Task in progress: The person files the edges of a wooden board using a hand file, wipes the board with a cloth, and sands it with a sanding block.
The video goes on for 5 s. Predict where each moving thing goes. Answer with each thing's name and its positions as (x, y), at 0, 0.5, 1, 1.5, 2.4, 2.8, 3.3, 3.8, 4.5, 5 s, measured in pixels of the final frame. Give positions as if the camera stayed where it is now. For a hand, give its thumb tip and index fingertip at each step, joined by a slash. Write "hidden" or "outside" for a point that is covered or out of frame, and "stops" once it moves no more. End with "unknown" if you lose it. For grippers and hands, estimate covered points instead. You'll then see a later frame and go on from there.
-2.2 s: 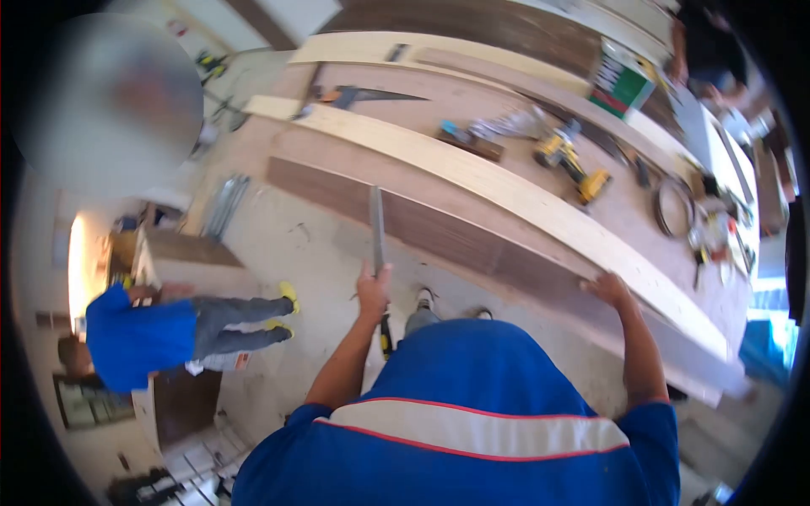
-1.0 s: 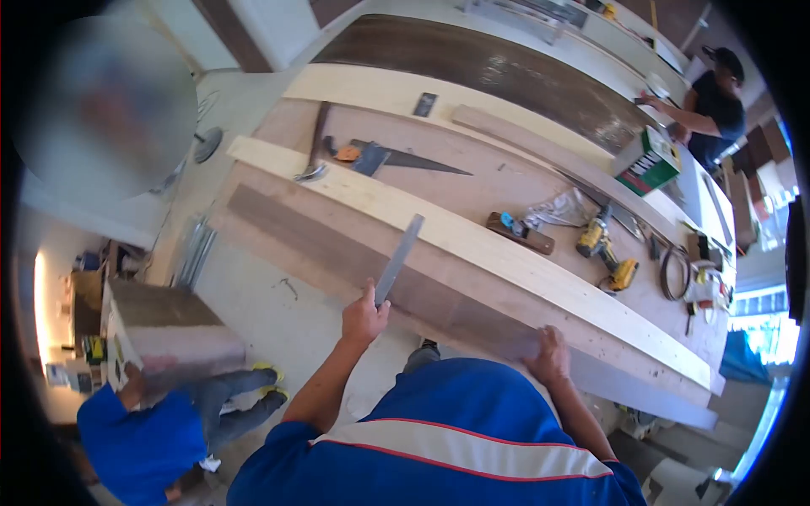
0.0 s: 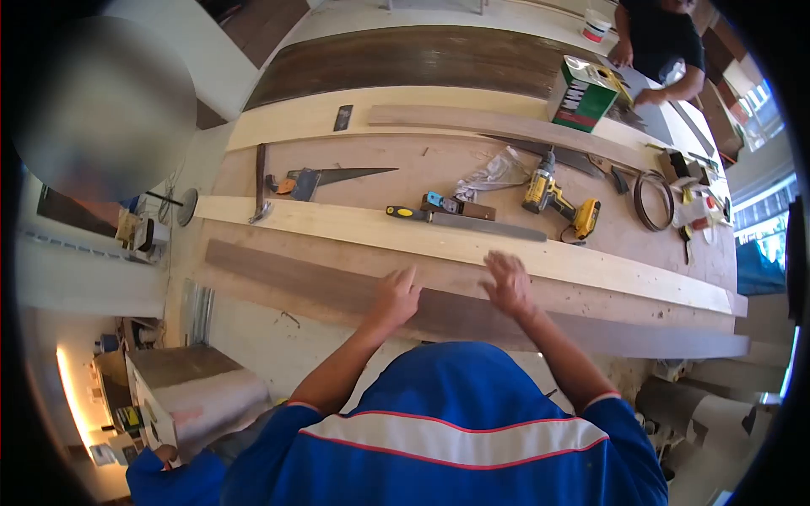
whitish cloth rag: (494, 173) (496, 166) (442, 248) (409, 308) (429, 324) (431, 320) (437, 324) (431, 331) (435, 322) (437, 333)
left hand: (420, 287)/(415, 265) (345, 394)/(333, 390) (305, 299)/(300, 289) (349, 268)/(342, 247) stops
right hand: (483, 285)/(487, 260) (478, 168)/(479, 167) (493, 230)/(475, 214) (416, 296)/(420, 297) (399, 299)/(400, 298) (401, 291)/(401, 288) (403, 301)/(405, 298) (398, 310)/(400, 309) (402, 298)/(404, 292) (403, 311)/(402, 306)

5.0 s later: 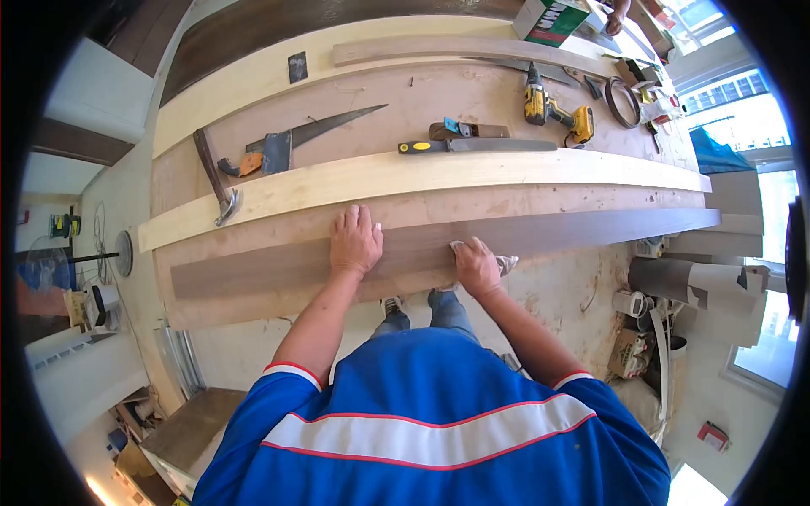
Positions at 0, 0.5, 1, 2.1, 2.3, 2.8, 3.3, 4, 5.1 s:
whitish cloth rag: (504, 263) (514, 260) (473, 251) (479, 276) (480, 253) (491, 280) (475, 286) (484, 261) (510, 258)
right hand: (458, 254)/(455, 249) (470, 238)/(468, 237) (428, 244)/(429, 244) (449, 263)/(447, 260) (473, 260)/(473, 258) (444, 266)/(446, 266) (437, 253)/(439, 250) (442, 237)/(445, 236) (460, 238)/(462, 240)

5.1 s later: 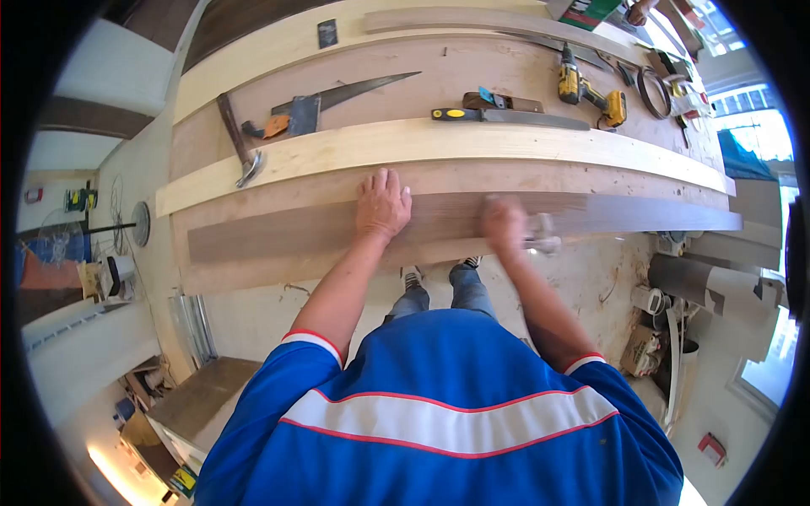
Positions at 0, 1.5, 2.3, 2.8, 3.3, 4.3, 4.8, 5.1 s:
whitish cloth rag: (540, 234) (269, 234) (192, 229) (259, 197) (276, 200) stops
dark gray sanding block: (304, 115) (304, 115) (304, 115) (304, 115) (304, 115) (234, 209) (200, 240) (210, 241)
left hand: (406, 191)/(395, 173) (252, 243)/(248, 243) (190, 234)/(189, 229) (216, 199)/(211, 187) (243, 195)/(240, 181) (199, 200)/(218, 183) (194, 241)/(191, 235) (203, 247)/(201, 239)
right hand: (490, 209)/(492, 212) (447, 193)/(457, 170) (305, 260)/(295, 210) (293, 253)/(285, 214) (287, 145)/(308, 130) (242, 218)/(239, 216) (422, 237)/(416, 189) (419, 237)/(409, 195)

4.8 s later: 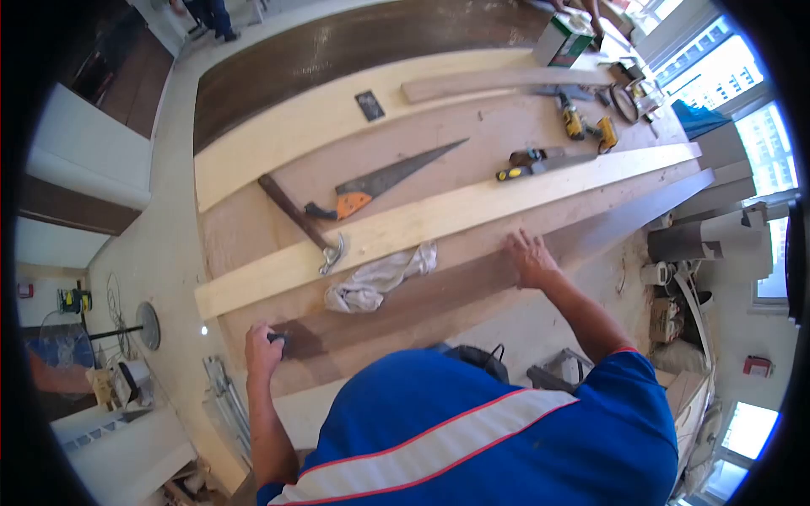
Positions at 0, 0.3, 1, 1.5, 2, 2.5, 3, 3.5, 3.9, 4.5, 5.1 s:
metal hand file with black and yellow handle: (549, 164) (549, 164) (549, 164) (549, 164) (549, 164) (549, 164) (549, 164) (549, 164) (549, 164) (560, 170) (555, 242)
dark gray sanding block: (276, 338) (286, 337) (293, 345) (412, 334) (454, 184) (452, 176) stops
left hand: (276, 339)/(269, 334) (289, 344)/(283, 337) (299, 354)/(290, 352) (427, 340)/(427, 332) (491, 212)/(487, 190) (508, 288)/(497, 268) (417, 228)/(405, 219) (459, 224)/(450, 212) (521, 193)/(519, 171) (531, 187)/(528, 177) (569, 273)/(562, 268)
right hand: (520, 281)/(506, 243) (514, 281)/(500, 249) (544, 279)/(534, 247) (528, 271)/(521, 251) (534, 288)/(519, 249) (534, 290)/(518, 257) (554, 281)/(545, 243) (560, 275)/(551, 248) (560, 276)/(553, 248) (599, 258)/(593, 225) (607, 248)/(599, 223)

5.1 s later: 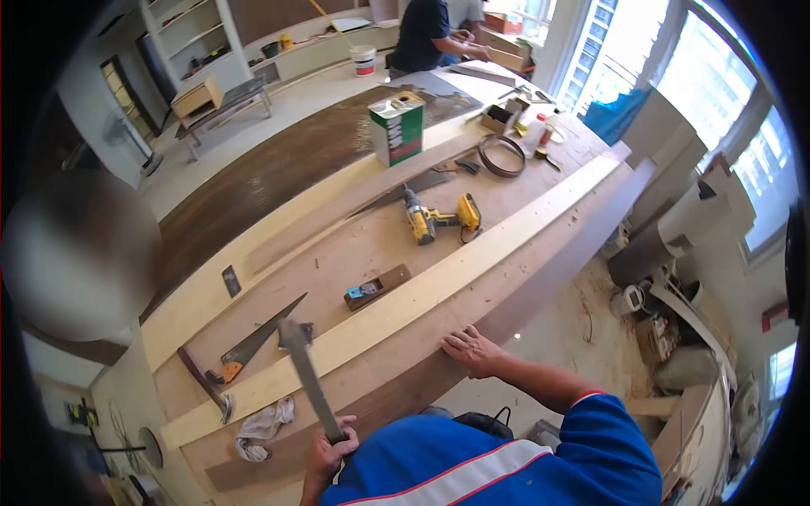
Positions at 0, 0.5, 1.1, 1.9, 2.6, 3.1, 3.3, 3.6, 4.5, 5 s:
long dark brown wooden board: (504, 324) (403, 394) (280, 460) (210, 489) (207, 488) (206, 484) (203, 479) (197, 479) stops
metal hand file with black and yellow handle: (323, 411) (276, 469) outside outside (159, 504) (146, 477) (144, 475) (146, 481) (141, 479) (149, 483)
left hand: (350, 434)/(352, 426) (298, 481)/(300, 470) outside outside outside/(159, 500) (150, 482)/(149, 472) (148, 480)/(149, 473) (148, 486)/(150, 481) (143, 484)/(147, 473) (151, 490)/(159, 480)
right hand: (468, 364)/(446, 344) (433, 392)/(411, 367) (314, 464)/(289, 446) (223, 494)/(209, 479) (217, 493)/(202, 476) (203, 490)/(192, 477) (201, 487)/(193, 473) (197, 483)/(190, 472) (189, 486)/(196, 482) (181, 485)/(188, 480)

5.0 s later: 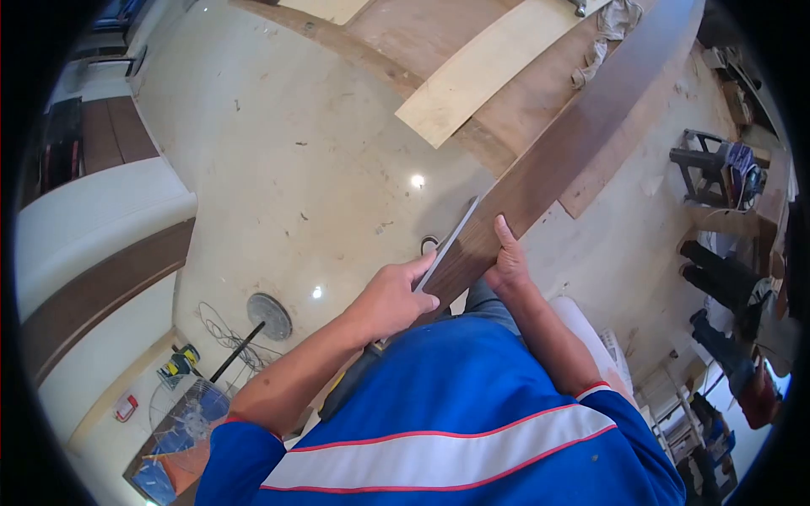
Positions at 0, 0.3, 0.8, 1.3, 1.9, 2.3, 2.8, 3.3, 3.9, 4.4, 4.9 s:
long dark brown wooden board: (538, 180) (539, 177) (542, 174) (537, 179) (534, 181) (531, 182) (527, 188) (533, 182) (520, 191) (526, 184) (523, 182)
metal hand file with black and yellow handle: (418, 288) (421, 288) (434, 264) (417, 286) (412, 273) (403, 285) (385, 319) (389, 293) (411, 270) (395, 282) (399, 278)
left hand: (433, 302)/(436, 255) (436, 300)/(438, 244) (443, 276)/(452, 224) (435, 288)/(446, 238) (423, 286)/(425, 250) (410, 300)/(413, 262) (391, 329)/(395, 280) (398, 310)/(405, 268) (422, 277)/(425, 237) (406, 290)/(412, 253) (415, 286)/(421, 247)
right hand: (498, 218)/(488, 208) (493, 217)/(484, 210) (493, 217)/(483, 213) (492, 216)/(484, 213) (491, 215)/(485, 211) (492, 214)/(485, 210) (491, 213)/(483, 209) (512, 194)/(500, 190) (478, 227)/(466, 224) (483, 220)/(471, 220) (505, 206)/(489, 205)

